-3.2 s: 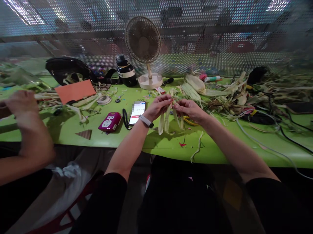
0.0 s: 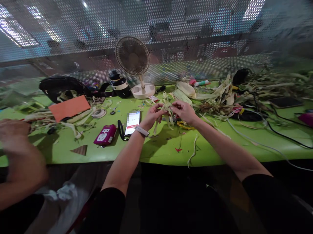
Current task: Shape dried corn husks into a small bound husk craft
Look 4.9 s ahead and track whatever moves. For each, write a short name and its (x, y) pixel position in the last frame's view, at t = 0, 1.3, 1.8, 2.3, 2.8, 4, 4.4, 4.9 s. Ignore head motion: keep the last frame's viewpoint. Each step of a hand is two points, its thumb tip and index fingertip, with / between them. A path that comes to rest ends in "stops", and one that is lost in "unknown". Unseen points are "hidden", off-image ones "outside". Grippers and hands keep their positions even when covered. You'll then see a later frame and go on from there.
left hand: (168, 111)/(164, 109) (167, 113)/(165, 112) (166, 107)/(163, 112) (165, 104)/(165, 111) (169, 107)/(162, 107) (168, 107)/(163, 110) stops

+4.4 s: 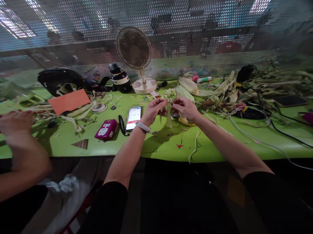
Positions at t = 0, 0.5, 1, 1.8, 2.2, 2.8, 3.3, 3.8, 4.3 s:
right hand: (170, 106)/(173, 105) (170, 106)/(172, 107) (169, 106)/(172, 105) (169, 105)/(172, 106) (169, 109)/(167, 107) (170, 105)/(174, 109) (172, 109)/(173, 111) (177, 101)/(177, 101) (171, 107)/(172, 109)

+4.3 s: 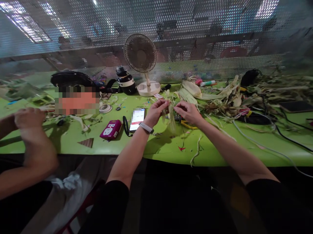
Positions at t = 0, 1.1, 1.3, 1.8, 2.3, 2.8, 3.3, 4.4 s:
small bundle of corn husk strips: (171, 107) (170, 105) (171, 107) (173, 105) (170, 105) (171, 107) (170, 105) (169, 113)
left hand: (171, 102)/(167, 104) (171, 103)/(170, 103) (170, 101)/(169, 103) (169, 103)/(167, 101) (169, 104)/(168, 106) (171, 103)/(167, 106) (167, 99)/(167, 106) (171, 107)/(172, 114)
right hand: (174, 109)/(175, 111) (172, 114)/(174, 114) (173, 111)/(174, 109) (175, 107)/(177, 107) (172, 111)/(170, 109) (172, 111)/(172, 112) (173, 107)/(175, 108) (181, 109)/(178, 112)

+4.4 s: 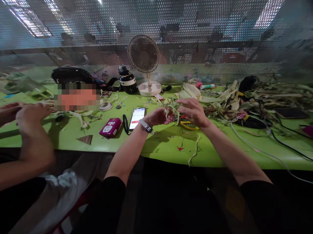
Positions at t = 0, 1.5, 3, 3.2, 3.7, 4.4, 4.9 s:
small bundle of corn husk strips: (169, 114) (174, 108) (174, 104) (173, 105) (177, 107) (179, 109) (177, 109)
left hand: (171, 108)/(172, 115) (173, 106)/(172, 106) (171, 105)/(170, 101) (169, 104)/(169, 101) (177, 108)/(175, 105) (179, 118)/(178, 112) (178, 116)/(175, 111)
right hand: (181, 110)/(177, 113) (180, 112)/(177, 114) (176, 109)/(178, 111) (175, 112)/(178, 113) (181, 101)/(183, 104) (183, 98)/(184, 101) (182, 99)/(185, 102)

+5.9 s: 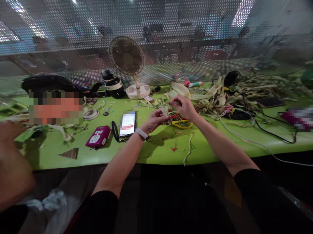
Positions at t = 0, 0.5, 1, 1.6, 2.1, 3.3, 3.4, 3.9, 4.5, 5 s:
small bundle of corn husk strips: (166, 111) (168, 110) (168, 110) (171, 108) (164, 110) (172, 117) (173, 115) (164, 106) (163, 110) (163, 112)
left hand: (169, 118)/(169, 113) (168, 114)/(168, 112) (166, 112)/(165, 109) (170, 113)/(170, 115) (160, 104)/(160, 105) (175, 118)/(172, 118) (173, 114)/(171, 119) (163, 107)/(161, 107) (164, 106)/(162, 108) (165, 108)/(162, 110)
right hand: (167, 103)/(173, 105) (169, 102)/(173, 104) (167, 105)/(169, 112) (168, 102)/(170, 105) (164, 115)/(163, 116) (164, 108)/(166, 110) (163, 110)/(165, 110) (164, 108)/(166, 109) (169, 109)/(166, 108) (165, 108)/(168, 113)

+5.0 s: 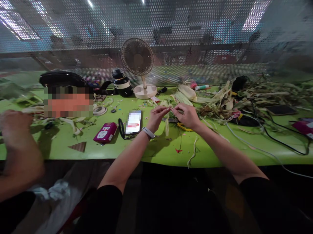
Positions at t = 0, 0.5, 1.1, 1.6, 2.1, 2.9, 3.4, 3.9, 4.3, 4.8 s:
right hand: (172, 109)/(174, 114) (170, 117)/(171, 120) (168, 119)/(170, 118) (170, 118)/(171, 114) (168, 120)/(170, 119) (170, 116)/(172, 115) (171, 113)/(175, 110) (171, 109)/(177, 111) (169, 112)/(176, 113) (170, 110)/(174, 113)

